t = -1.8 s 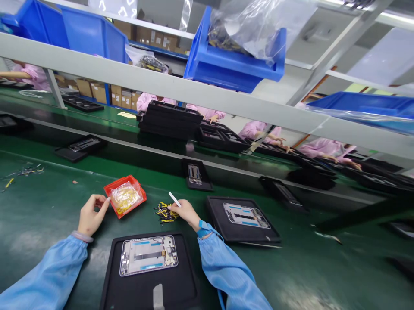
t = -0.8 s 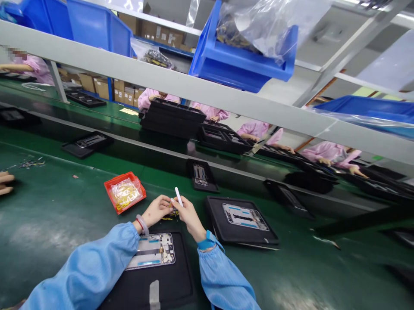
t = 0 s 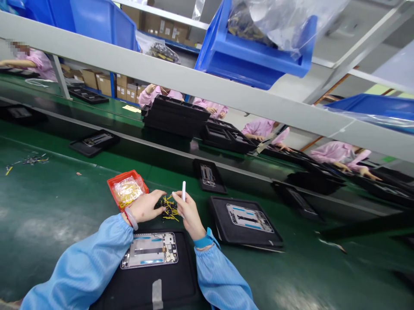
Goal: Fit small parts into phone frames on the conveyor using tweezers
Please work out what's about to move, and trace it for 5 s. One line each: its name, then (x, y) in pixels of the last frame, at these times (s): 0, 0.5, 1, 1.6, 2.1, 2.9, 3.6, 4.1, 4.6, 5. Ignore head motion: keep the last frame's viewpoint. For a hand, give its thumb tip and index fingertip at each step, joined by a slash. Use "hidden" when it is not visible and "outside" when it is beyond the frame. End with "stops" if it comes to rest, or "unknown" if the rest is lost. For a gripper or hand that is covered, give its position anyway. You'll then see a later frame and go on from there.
white tweezers: (184, 192) (180, 189) (150, 184) (140, 181) (143, 179) (143, 177) (152, 178) (164, 181) (161, 194) (174, 240)
small black flex strip: (169, 197) (163, 190) (144, 183) (134, 179) (134, 179) (134, 181) (143, 180) (150, 180) (153, 187) (154, 201)
left hand: (163, 208)/(167, 196) (160, 193)/(162, 195) (142, 186)/(145, 188) (130, 180)/(133, 183) (122, 174)/(125, 177) (128, 184)/(131, 185) (124, 180)/(129, 184) (149, 182)/(151, 184) (153, 187)/(152, 189) (151, 239)/(149, 245)
right hand: (172, 192)/(175, 196) (167, 191)/(168, 193) (148, 186)/(146, 186) (139, 184)/(136, 183) (140, 181)/(138, 186) (137, 183)/(137, 184) (145, 182)/(145, 185) (154, 183)/(153, 186) (152, 201)/(153, 201) (171, 238)/(170, 242)

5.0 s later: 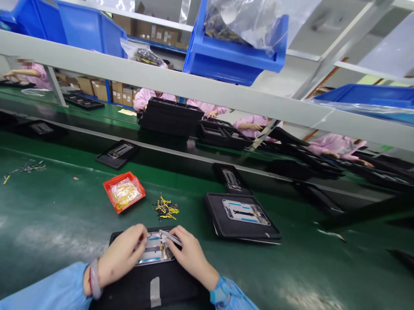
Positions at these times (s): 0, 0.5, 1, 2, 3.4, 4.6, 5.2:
white tweezers: (172, 238) (175, 235) (185, 227) (178, 234) (175, 232) (169, 241) (166, 241)
silver phone frame: (150, 248) (148, 267) stops
small black flex strip: (150, 201) (153, 219) (156, 239) (156, 240) (159, 241) (152, 248) (151, 248)
left hand: (147, 237)/(146, 244) (148, 279)/(153, 289) (151, 247)/(155, 254) (152, 246)/(156, 252) (152, 252)/(159, 253) (146, 251)/(148, 254) (143, 252)/(150, 255)
right hand: (169, 237)/(167, 241) (178, 238)/(172, 239) (184, 220)/(175, 230) (165, 238)/(168, 241) (165, 235)/(166, 234) (158, 242)/(157, 246) (158, 242)/(156, 246)

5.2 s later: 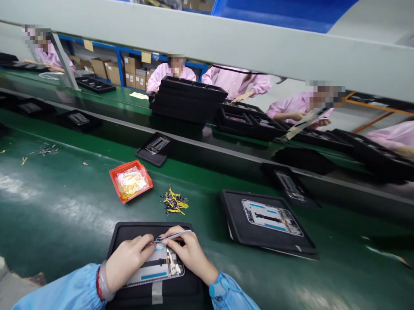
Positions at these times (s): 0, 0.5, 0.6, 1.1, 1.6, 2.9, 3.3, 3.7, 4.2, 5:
white tweezers: (172, 237) (175, 236) (179, 233) (177, 235) (174, 237) (170, 244) (172, 241) (172, 240) (193, 228) (210, 248)
left hand: (147, 245)/(154, 248) (149, 247)/(154, 248) (148, 247)/(154, 247) (146, 245)/(154, 247) (149, 246)/(155, 247) (150, 243)/(155, 244) (150, 245)/(155, 244) (150, 243)/(155, 244) (148, 241)/(155, 242) (139, 245)/(159, 238)
right hand: (162, 238)/(161, 241) (164, 238)/(163, 239) (166, 237)/(165, 238) (165, 238)/(165, 240) (163, 239)/(162, 241) (165, 243)/(157, 244) (166, 243)/(159, 242) (165, 241)/(159, 244) (182, 228)/(182, 224) (202, 246)/(199, 241)

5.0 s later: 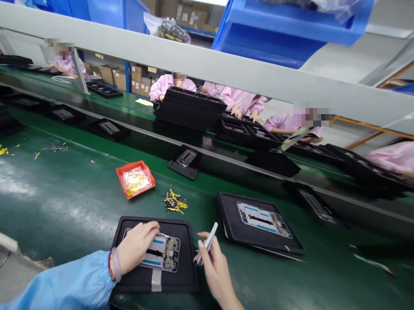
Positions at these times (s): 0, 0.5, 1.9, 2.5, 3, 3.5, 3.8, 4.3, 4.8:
white tweezers: (206, 244) (205, 244) (203, 250) hidden hidden (194, 179) (178, 167) (150, 143) (164, 159)
black tray with grey tape: (154, 255) (154, 255) (158, 252) (162, 239) (165, 221) (183, 165) (168, 154) (177, 157) (177, 157)
silver phone frame: (152, 250) (151, 251) (158, 256) (163, 243) (158, 223) (183, 158) (173, 150) (179, 154) (179, 154)
black tray: (109, 129) (109, 129) (109, 129) (109, 129) (109, 129) (109, 129) (109, 129) (109, 129) (123, 122)
silver phone frame: (109, 127) (109, 127) (109, 127) (109, 127) (109, 127) (109, 127) (109, 127) (109, 127) (121, 119)
left hand: (141, 240)/(159, 234) (141, 241)/(159, 236) (144, 241)/(161, 240) (150, 238)/(161, 239) (137, 208)/(148, 203) (102, 168)/(107, 172) (108, 169)/(113, 174) (111, 168)/(114, 175) (111, 167)/(115, 175)
right hand: (199, 241)/(197, 238) (198, 242)/(195, 241) (193, 250)/(198, 252) unknown

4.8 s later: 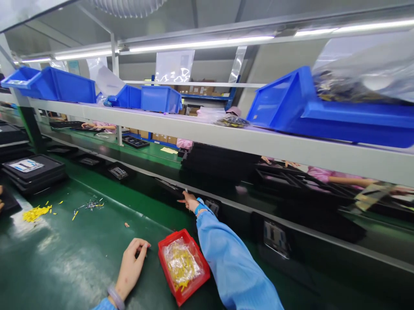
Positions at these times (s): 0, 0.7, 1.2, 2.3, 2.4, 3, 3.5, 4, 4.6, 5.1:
white tweezers: (209, 227) outside hidden (247, 296) (237, 291) (224, 265) (214, 273) (213, 270) (197, 249) (219, 256)
black tray: (169, 187) (243, 303) hidden outside stops
silver phone frame: (168, 183) (231, 271) hidden outside stops
small black flex strip: hidden hidden hidden (228, 298) (223, 287) (206, 258) (204, 274) (204, 271) (179, 228) (195, 248)
left hand: (151, 242)/(150, 249) (147, 249)/(142, 250) (143, 247)/(141, 249) (230, 308)/(223, 307) (221, 289)/(217, 293) (174, 246)/(174, 252) (196, 267)/(199, 270) (202, 272)/(202, 278) (175, 231)/(175, 232) (194, 243)/(185, 241)
right hand: (179, 189)/(180, 191) outside unknown

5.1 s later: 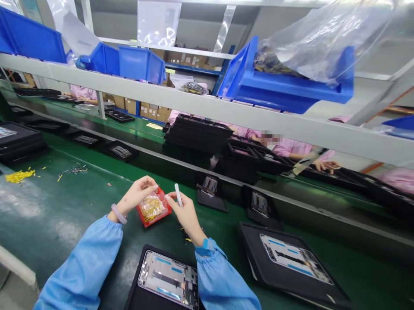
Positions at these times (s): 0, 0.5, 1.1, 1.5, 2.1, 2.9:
white tweezers: (179, 195) (191, 207) (203, 268) (203, 270) (209, 270) (205, 277)
black tray: (167, 290) (167, 290) (175, 304) (171, 309) outside outside
silver phone frame: (169, 281) (169, 281) (170, 280) (165, 307) stops
small black flex strip: (160, 190) (174, 200) hidden hidden (179, 278) (179, 275)
left hand: (159, 186)/(154, 187) (176, 201)/(170, 197) (166, 274)/(171, 283) outside (173, 279)/(174, 288) (174, 280)/(175, 290)
right hand: (167, 196)/(165, 200) (176, 207)/(177, 203) (201, 265)/(198, 266) (208, 267)/(200, 270) (210, 266)/(201, 270) (195, 280)/(196, 280)

